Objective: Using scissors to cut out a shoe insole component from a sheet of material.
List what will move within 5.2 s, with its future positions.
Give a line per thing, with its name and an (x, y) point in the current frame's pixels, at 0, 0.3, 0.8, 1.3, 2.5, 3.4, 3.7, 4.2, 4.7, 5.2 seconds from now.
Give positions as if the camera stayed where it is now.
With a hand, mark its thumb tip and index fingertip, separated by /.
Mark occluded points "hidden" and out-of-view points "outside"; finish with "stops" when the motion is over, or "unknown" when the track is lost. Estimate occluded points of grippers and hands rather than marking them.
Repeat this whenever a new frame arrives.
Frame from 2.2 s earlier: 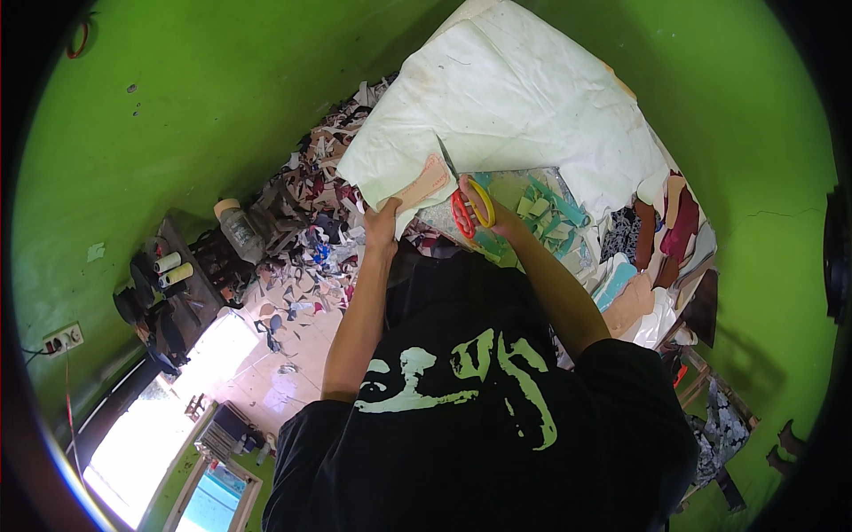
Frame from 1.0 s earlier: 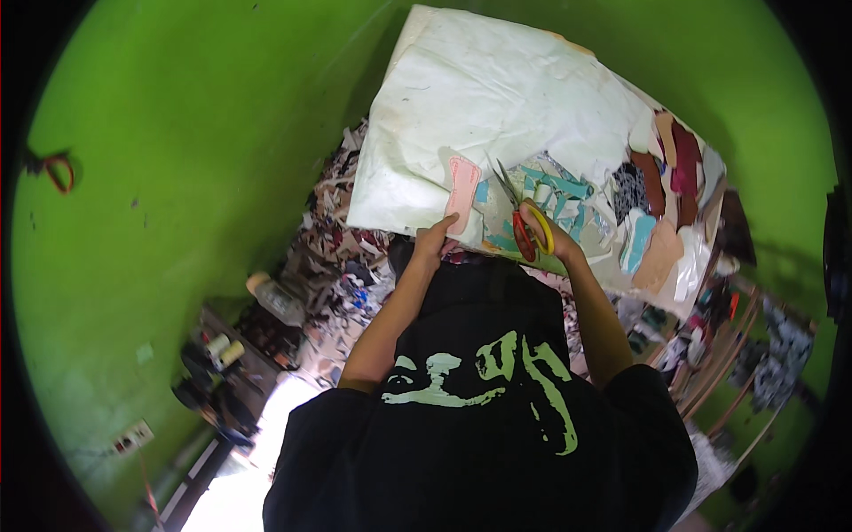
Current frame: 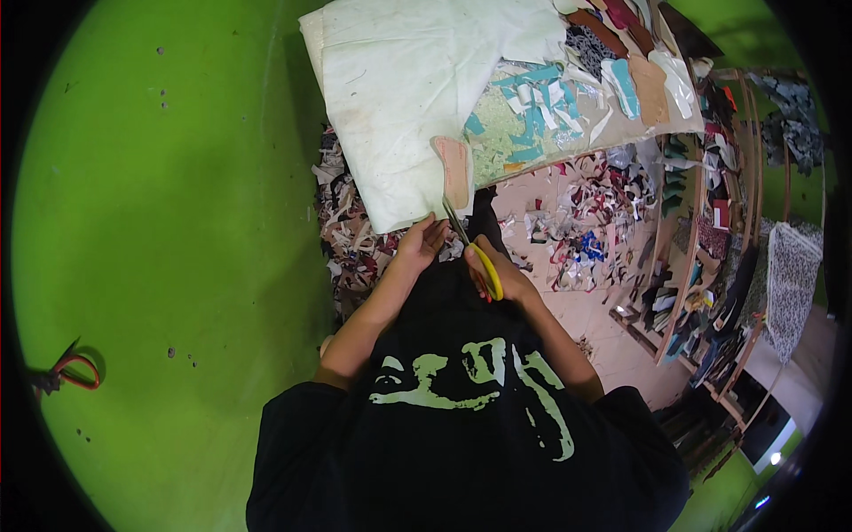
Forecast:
scissors with red and yellow handles: (473, 253) (475, 263) (457, 250) (454, 236) (435, 209) (429, 212) (431, 211) (434, 209) (432, 209) (429, 195)
left hand: (432, 214)/(436, 217) (434, 212)/(433, 215) (431, 211)/(431, 215) (431, 214)/(431, 217) (418, 206)/(415, 206) (414, 210)/(410, 208) (412, 205)/(411, 203) (414, 205)/(411, 203) (413, 205)/(406, 203) (405, 205)/(401, 205)
right hand: (467, 251)/(474, 259) (465, 256)/(474, 267) (448, 238)/(454, 253) (445, 225)/(449, 241) (422, 200)/(434, 209) (416, 203)/(428, 212) (421, 195)/(428, 209) (430, 188)/(426, 209) (423, 188)/(428, 206) (421, 175)/(426, 195)

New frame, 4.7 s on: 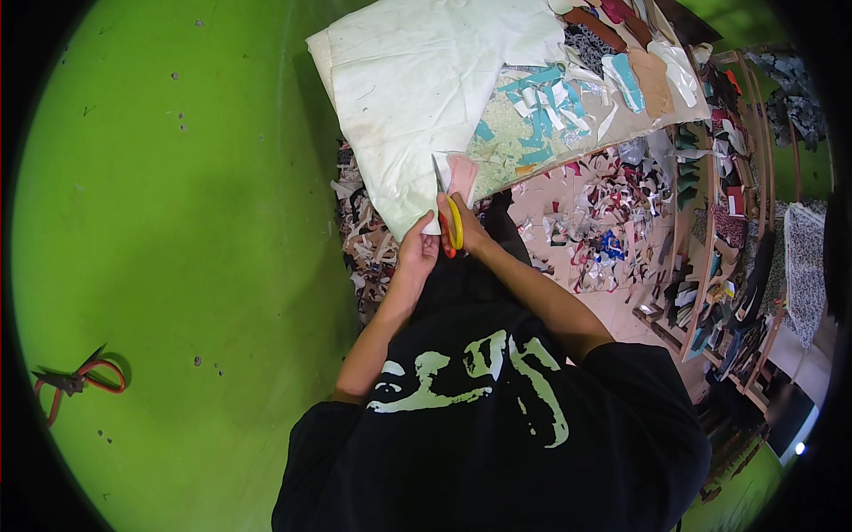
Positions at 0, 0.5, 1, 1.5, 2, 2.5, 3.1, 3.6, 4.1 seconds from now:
scissors with red and yellow handles: (449, 215) (445, 202) (445, 196) (458, 199) (521, 152) (522, 125) (588, 114) stops
pink insole with white backing: (461, 177) (461, 177) (461, 177) (461, 177) (481, 154) (537, 87) (659, 27) (677, 34) (672, 30)
large white sheet of material: (413, 93) (411, 92) (412, 90) (412, 89) (424, 61) stops
left hand: (430, 213)/(424, 212) (423, 214)/(419, 214) (428, 216)/(424, 215) (442, 212)/(431, 207) (466, 198)/(454, 173) (486, 160)/(480, 160) (514, 102)/(502, 87) (526, 91)/(514, 72) (520, 69)/(525, 67)
right hand: (438, 195)/(445, 213) (435, 183)/(442, 202) (436, 178)/(441, 198) (445, 181)/(455, 198) (517, 164)/(531, 148) (529, 144)/(530, 120) (535, 96)/(528, 98) (560, 89)/(551, 90) (554, 95)/(546, 99)

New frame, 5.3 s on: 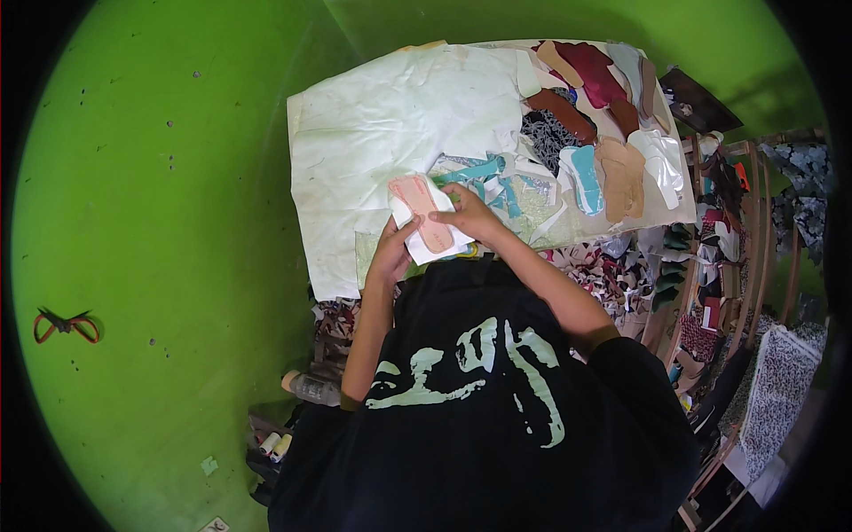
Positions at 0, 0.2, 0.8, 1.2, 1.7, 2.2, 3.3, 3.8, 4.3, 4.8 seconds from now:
scissors with red and yellow handles: (470, 249) (470, 249) (445, 232) (342, 301) (252, 339) (263, 331) (304, 355) (305, 346) (308, 333) (305, 323)
pink insole with white backing: (423, 215) (411, 230) (320, 240) (255, 236) (207, 223) (200, 229) (206, 257) (215, 244) (229, 244) (250, 244)
left hand: (418, 220)/(414, 204) (411, 233)/(406, 218) (341, 248)/(327, 218) (286, 238)/(268, 213) (239, 221)/(220, 197) (235, 224)/(211, 207) (245, 248)/(205, 230) (253, 239)/(215, 210) (271, 243)/(232, 204) (291, 251)/(258, 205)
right hand: (430, 218)/(438, 197) (428, 227)/(441, 210) (463, 250)/(466, 221) (380, 325)/(390, 277) (326, 367)/(339, 293) (352, 336)/(349, 291) (358, 361)/(365, 322) (361, 355)/(364, 317) (357, 345)/(368, 300) (350, 333)/(371, 283)

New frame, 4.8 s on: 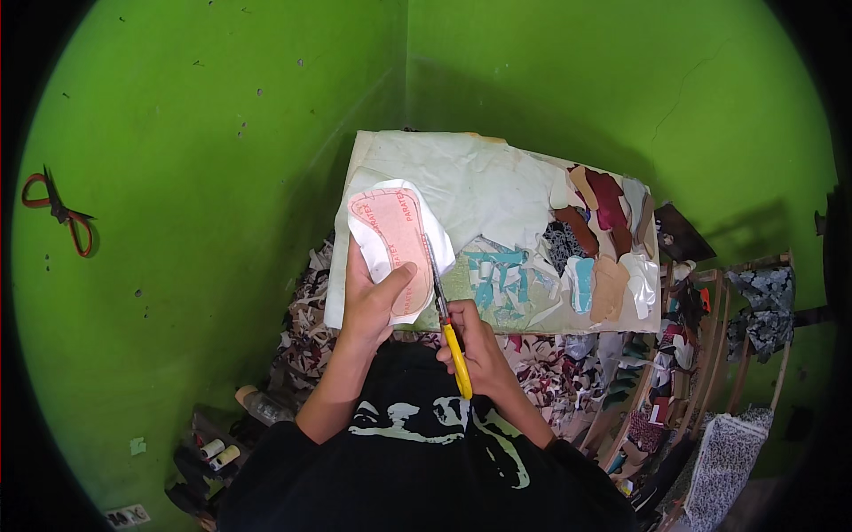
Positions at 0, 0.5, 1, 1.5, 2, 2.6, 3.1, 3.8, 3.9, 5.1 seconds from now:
scissors with red and yellow handles: (447, 325) (448, 324) (445, 323) (447, 316) (452, 301) (461, 309) (465, 310) (470, 304) (471, 304) (484, 310)
pink insole with white backing: (397, 247) (398, 254) (392, 252) (397, 253) (410, 259) (422, 276) (425, 273) (426, 286) (431, 290) (415, 272)
left hand: (413, 268)/(381, 217) (414, 273)/(378, 224) (407, 268)/(367, 221) (408, 276)/(386, 229) (422, 285)/(405, 236) (428, 294)/(429, 249) (434, 291)/(435, 250) (431, 305)/(438, 258) (434, 307)/(442, 262) (430, 284)/(404, 246)
right hand: (427, 351)/(447, 316) (437, 344)/(446, 317) (431, 351)/(445, 322) (428, 340)/(450, 309) (435, 329)/(456, 299) (449, 341)/(460, 303) (449, 338)/(458, 304) (478, 330)/(466, 311) (480, 330)/(467, 311) (449, 328)/(486, 291)

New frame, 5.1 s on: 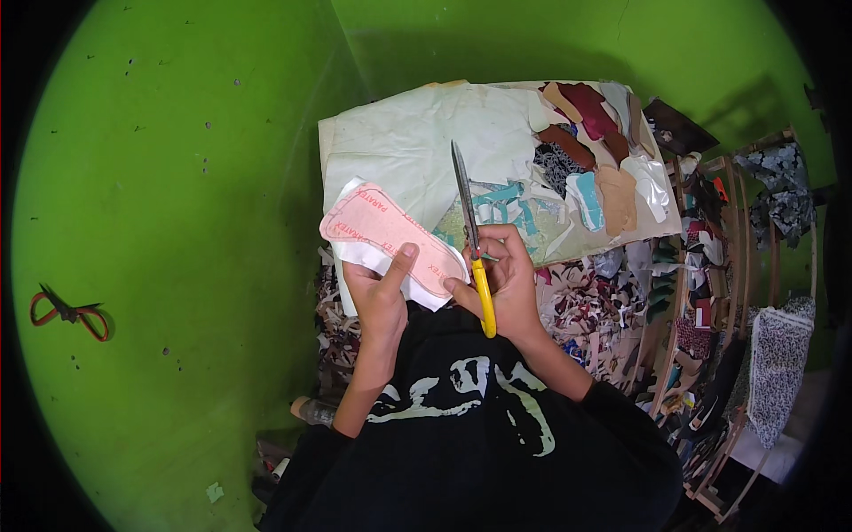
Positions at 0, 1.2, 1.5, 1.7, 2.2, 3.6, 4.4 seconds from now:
scissors with red and yellow handles: (475, 257) (465, 271) (463, 272) (462, 280) (456, 280) (475, 272) (507, 283)
pink insole with white backing: (393, 239) (394, 250) (394, 250) (393, 256) (405, 264) (401, 272) (397, 294)
left hand: (411, 247)/(376, 217) (367, 235)/(368, 213) (373, 234)/(373, 213) (383, 236)/(380, 214) (406, 238)/(400, 218) (409, 253)/(409, 229) (417, 280)/(420, 259)
right hand: (444, 286)/(472, 236) (442, 302)/(463, 261) (442, 304)/(459, 263) (444, 315)/(460, 264) (446, 322)/(459, 274) (467, 322)/(482, 265) (502, 352)/(507, 256)

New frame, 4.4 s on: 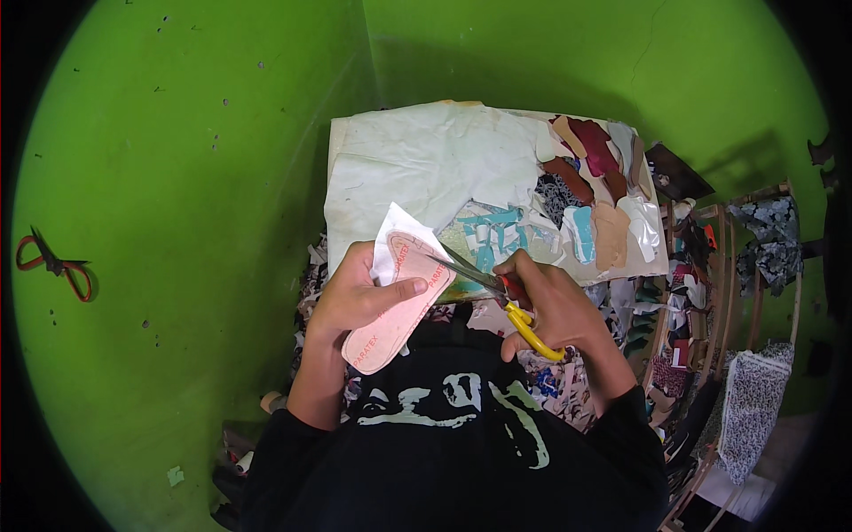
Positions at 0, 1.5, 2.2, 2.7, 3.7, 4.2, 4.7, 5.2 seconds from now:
scissors with red and yellow handles: (507, 299) (500, 315) (512, 287) (502, 241) (528, 188) (544, 177) (494, 213) (502, 207)
pink insole with white backing: (401, 298) (408, 318) (411, 308) (409, 259) (460, 191) (435, 170) (401, 162) (394, 152)
left hand: (423, 286)/(427, 267) (436, 315)/(440, 293) (437, 309)/(445, 291) (439, 261)/(445, 241) (423, 185)/(419, 179) (456, 211)/(455, 176) (460, 172)/(454, 151) (450, 164)/(441, 145)
right hand: (495, 364)/(509, 275) (489, 377)/(506, 293) (508, 361)/(511, 266) (503, 303)/(500, 225) (493, 194)/(514, 178) (518, 185)/(533, 169) (489, 242)/(492, 219) (487, 243)/(498, 218)

